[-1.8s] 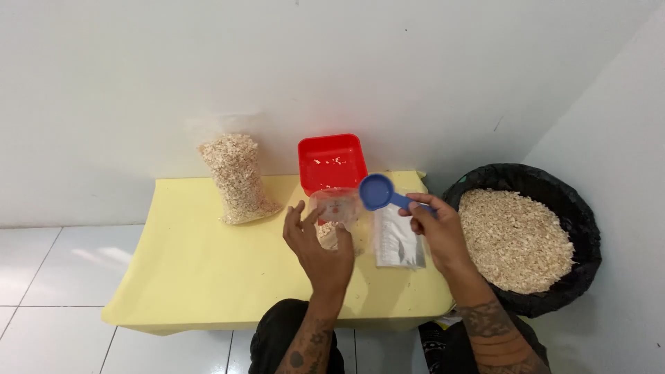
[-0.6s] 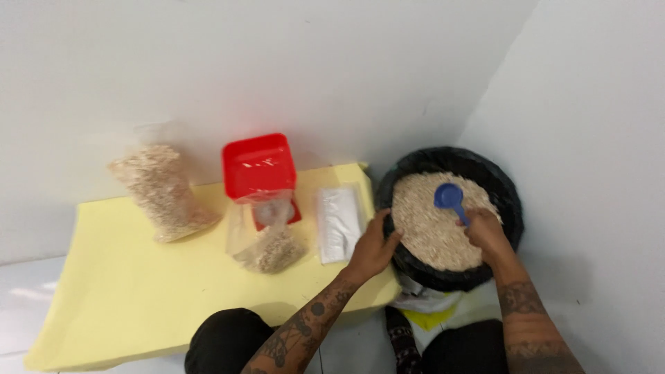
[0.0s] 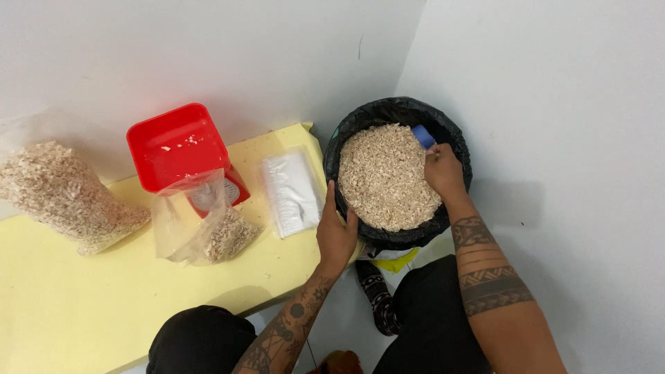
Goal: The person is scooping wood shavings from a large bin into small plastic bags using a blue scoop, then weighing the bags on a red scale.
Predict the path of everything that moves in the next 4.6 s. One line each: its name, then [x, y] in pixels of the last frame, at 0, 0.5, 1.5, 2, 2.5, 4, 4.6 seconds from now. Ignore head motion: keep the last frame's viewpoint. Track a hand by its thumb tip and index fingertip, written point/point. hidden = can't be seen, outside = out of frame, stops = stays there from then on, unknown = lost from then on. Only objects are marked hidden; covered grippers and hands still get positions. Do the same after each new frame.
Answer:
blue plastic scoop: [424, 138] [433, 161] [380, 181] [383, 162] [389, 154] [318, 153] [230, 198]
left hand: [350, 209]/[329, 181] [345, 205]/[325, 177] [347, 205]/[326, 179] [347, 205]/[325, 178] [350, 208]/[325, 178] [187, 222]/[187, 212] [216, 246]/[194, 201]
right hand: [435, 152]/[432, 153] [439, 176]/[448, 171] [394, 185]/[388, 185] [401, 170]/[394, 168] [411, 163]/[404, 157] [344, 166]/[340, 157] [259, 205]/[255, 197]

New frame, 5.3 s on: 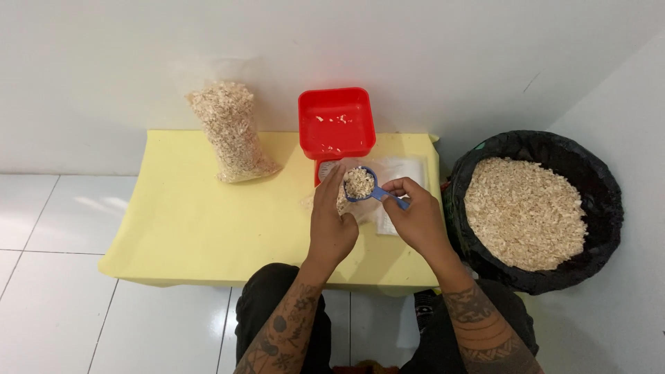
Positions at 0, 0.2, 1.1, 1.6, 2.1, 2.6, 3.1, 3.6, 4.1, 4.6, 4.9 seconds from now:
blue plastic scoop: [366, 186] [371, 183] [369, 188] [363, 181] [383, 165] [521, 145] [541, 193] [489, 192] [498, 196] [540, 196] [538, 193]
left hand: [341, 222]/[344, 167] [347, 223]/[354, 168] [339, 219]/[325, 164] [346, 212]/[318, 162] [336, 190]/[306, 163] [436, 254]/[445, 228] [466, 222]/[456, 191] [453, 221]/[445, 189] [457, 228]/[447, 192] stops
right hand: [388, 200]/[384, 191] [387, 202]/[385, 186] [387, 200]/[381, 195] [389, 199]/[372, 199] [417, 183]/[413, 175] [556, 172]/[554, 166] [549, 208]/[549, 196] [503, 207]/[497, 196] [524, 199]/[524, 202] [566, 207]/[563, 203] [559, 208]/[559, 201]

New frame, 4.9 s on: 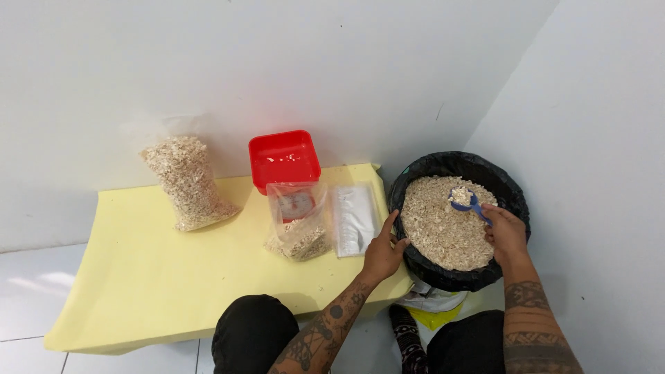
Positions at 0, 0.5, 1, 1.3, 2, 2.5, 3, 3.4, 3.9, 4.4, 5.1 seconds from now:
blue plastic scoop: [467, 202] [460, 191] [391, 183] [337, 187] [298, 198] [296, 197] [291, 198] [302, 189] [334, 186] [376, 186] [431, 213]
left hand: [404, 240]/[394, 213] [403, 242]/[394, 218] [291, 205]/[274, 189] [262, 201]/[261, 195] [279, 215]/[273, 193] [283, 225]/[275, 188] [283, 228]/[274, 189] [285, 221]/[272, 191] [289, 211]/[273, 193] [348, 230]/[339, 213] [404, 249]/[394, 229]
right hand: [484, 212]/[484, 206] [481, 208]/[479, 199] [414, 198]/[411, 189] [361, 200]/[356, 191] [320, 207]/[313, 199] [316, 212]/[308, 197] [315, 211]/[304, 206] [325, 204]/[318, 194] [358, 201]/[354, 192] [404, 203]/[400, 194] [451, 226]/[445, 219]

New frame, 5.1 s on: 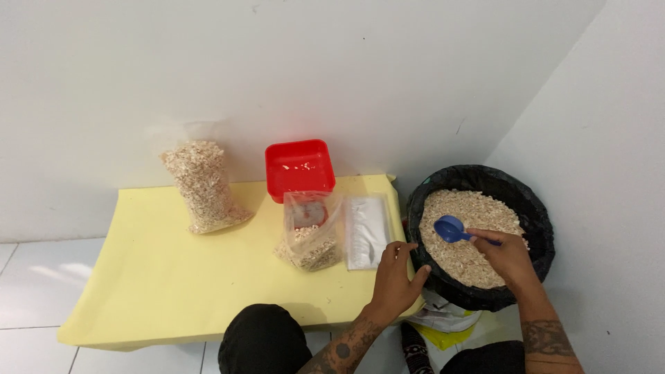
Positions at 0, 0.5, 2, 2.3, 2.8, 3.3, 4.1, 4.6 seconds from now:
blue plastic scoop: [454, 230] [460, 237] [450, 241] [457, 241] [468, 225] [476, 217] [471, 209] [453, 211]
left hand: [425, 268]/[415, 246] [442, 270]/[428, 244] [436, 276]/[422, 249] [435, 276]/[422, 248] [435, 275]/[420, 248] [436, 275]/[421, 248] [434, 271]/[419, 245] [421, 250]/[416, 230]
right hand: [475, 245]/[468, 236] [481, 249]/[475, 243] [457, 255]/[458, 247] [476, 246]/[463, 248] [489, 233]/[479, 232] [489, 230]/[498, 220] [487, 226]/[484, 220] [475, 232]/[472, 221]

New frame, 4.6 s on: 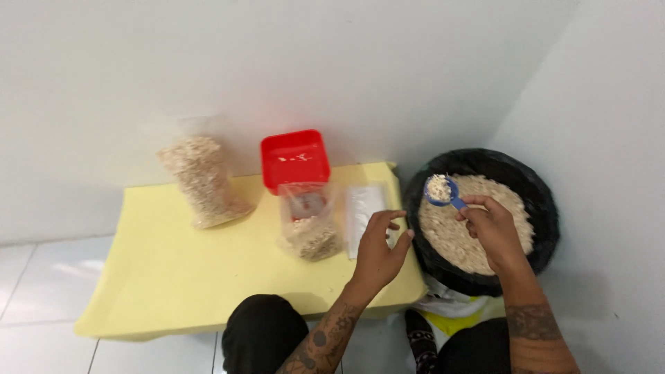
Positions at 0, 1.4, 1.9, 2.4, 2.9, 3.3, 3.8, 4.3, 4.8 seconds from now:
blue plastic scoop: [444, 192] [306, 202] [301, 205] [302, 203] [303, 192] [328, 184] [397, 175] [461, 175] [482, 210]
left hand: [410, 233]/[405, 214] [294, 237]/[280, 194] [302, 237]/[285, 194] [301, 236]/[285, 194] [298, 231]/[279, 195] [302, 220]/[279, 194] [312, 228]/[301, 216] [397, 260]/[394, 229] [419, 249]/[413, 227]
right hand: [466, 212]/[463, 201] [327, 214]/[317, 204] [320, 219]/[312, 208] [326, 223]/[309, 214] [332, 209]/[317, 203] [359, 191]/[352, 184] [430, 188]/[423, 180] [489, 200]/[483, 190] [495, 231]/[493, 215]

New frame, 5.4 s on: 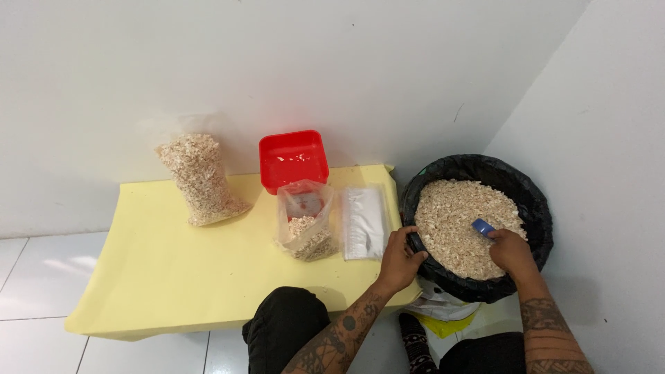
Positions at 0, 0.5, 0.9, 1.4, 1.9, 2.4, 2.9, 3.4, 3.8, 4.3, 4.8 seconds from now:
blue plastic scoop: [483, 228] [464, 232] [450, 233] [446, 235] [462, 201] [466, 207] [473, 203] [475, 206] [456, 196] [397, 197] [335, 197]
left hand: [423, 252]/[414, 228] [425, 257]/[416, 225] [425, 256]/[414, 223] [424, 256]/[413, 223] [418, 251]/[408, 219] [419, 248]/[409, 218] [418, 251]/[408, 220] [425, 262]/[417, 229] [403, 253]/[404, 227] [297, 208]/[297, 199] [301, 234]/[293, 202]
right hand: [496, 246]/[490, 236] [474, 251]/[470, 241] [465, 245]/[457, 237] [455, 245]/[452, 239] [480, 213]/[481, 207] [482, 220]/[481, 214] [487, 215]/[486, 209] [497, 221]/[489, 217] [468, 218]/[471, 207] [407, 217]/[411, 206] [351, 216]/[351, 204]

